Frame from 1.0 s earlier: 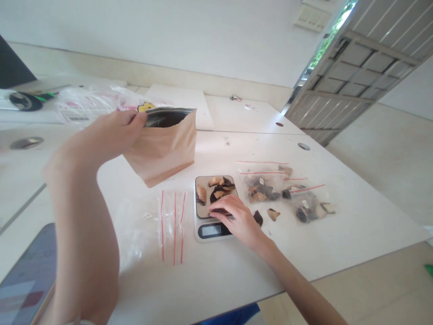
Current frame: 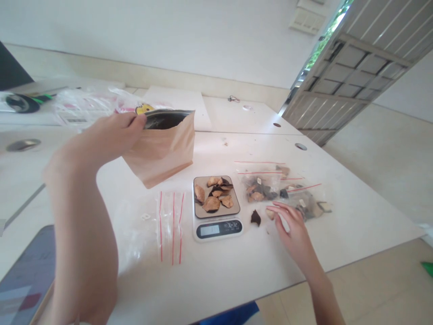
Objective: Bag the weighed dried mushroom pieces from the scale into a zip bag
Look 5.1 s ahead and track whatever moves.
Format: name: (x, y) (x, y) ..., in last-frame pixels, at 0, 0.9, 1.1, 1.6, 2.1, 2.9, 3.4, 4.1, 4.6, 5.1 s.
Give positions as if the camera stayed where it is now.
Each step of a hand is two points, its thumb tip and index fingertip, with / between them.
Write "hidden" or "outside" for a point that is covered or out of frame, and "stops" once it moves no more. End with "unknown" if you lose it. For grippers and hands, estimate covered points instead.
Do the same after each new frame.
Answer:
brown kraft paper pouch: (162, 147) (154, 141) stops
clear zip bag with red seal: (139, 227) (139, 227) (139, 227) (134, 230) (155, 229) (166, 221) (168, 215) (170, 210) (173, 211) (167, 210)
bunch of dried mushroom pieces: (214, 195) (214, 195) (214, 195) (214, 195) (214, 195) (214, 195) (214, 195) (211, 196) (174, 219) (170, 220)
dark dried mushroom piece: (255, 218) (255, 218) (257, 219) (267, 209) (266, 212) stops
left hand: (143, 116)/(142, 122) (134, 85)/(135, 68) (175, 125)/(182, 115) (164, 228)/(167, 209) (168, 282)/(171, 229) (121, 229)/(144, 203) unknown
right hand: (274, 216)/(264, 209) (271, 216)/(271, 205) (258, 224)/(256, 208) (261, 222)/(253, 209) (170, 252)/(162, 242) (218, 218)/(215, 210) (220, 215)/(211, 206) (213, 196)/(204, 196) (198, 191)/(173, 191) (195, 202)/(195, 186)

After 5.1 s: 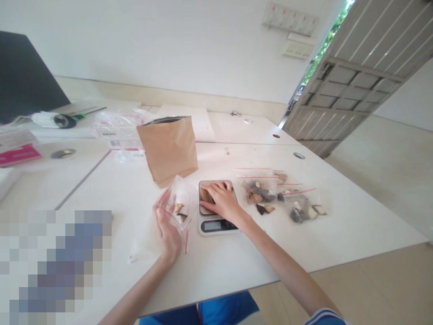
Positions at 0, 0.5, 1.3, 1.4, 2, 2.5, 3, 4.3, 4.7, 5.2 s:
clear zip bag with red seal: (179, 204) (179, 206) (183, 207) (183, 206) (183, 210) (182, 207) (181, 211) (203, 234) (210, 230) (210, 231)
bunch of dried mushroom pieces: (180, 212) (181, 212) (184, 215) (183, 214) (185, 213) (184, 208) (183, 210) (205, 240) (211, 234) (211, 234)
left hand: (162, 202)/(168, 192) (159, 204)/(168, 193) (160, 202)/(171, 190) (160, 201)/(171, 190) (163, 208)/(173, 194) (160, 213)/(167, 194) (157, 218)/(160, 198) (171, 223)/(179, 228) (183, 217)/(187, 218) (182, 219)/(186, 219)
right hand: (200, 201)/(200, 188) (204, 187)/(202, 178) (210, 179)/(216, 180) (203, 175)/(209, 175) (176, 202)/(186, 199) (171, 193)/(175, 184) (194, 221)/(198, 194) (238, 210)/(225, 210) (243, 210)/(237, 212) (244, 215)/(237, 215)

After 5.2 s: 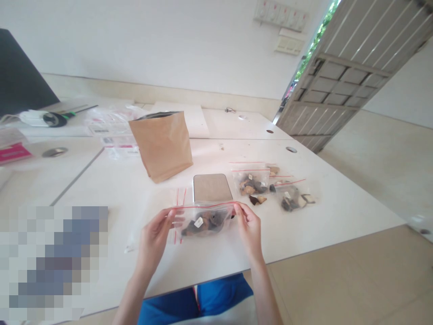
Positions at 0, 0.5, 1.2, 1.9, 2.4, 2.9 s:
left hand: (176, 209)/(181, 210) (177, 209)/(181, 212) (181, 211)/(184, 211) (183, 212)/(184, 213) (186, 211)/(185, 215) (190, 217)/(191, 215)
right hand: (236, 204)/(230, 205) (234, 203)/(229, 207) (227, 205)/(225, 206) (220, 210)/(215, 211) (220, 210)/(219, 212) (224, 209)/(222, 208)

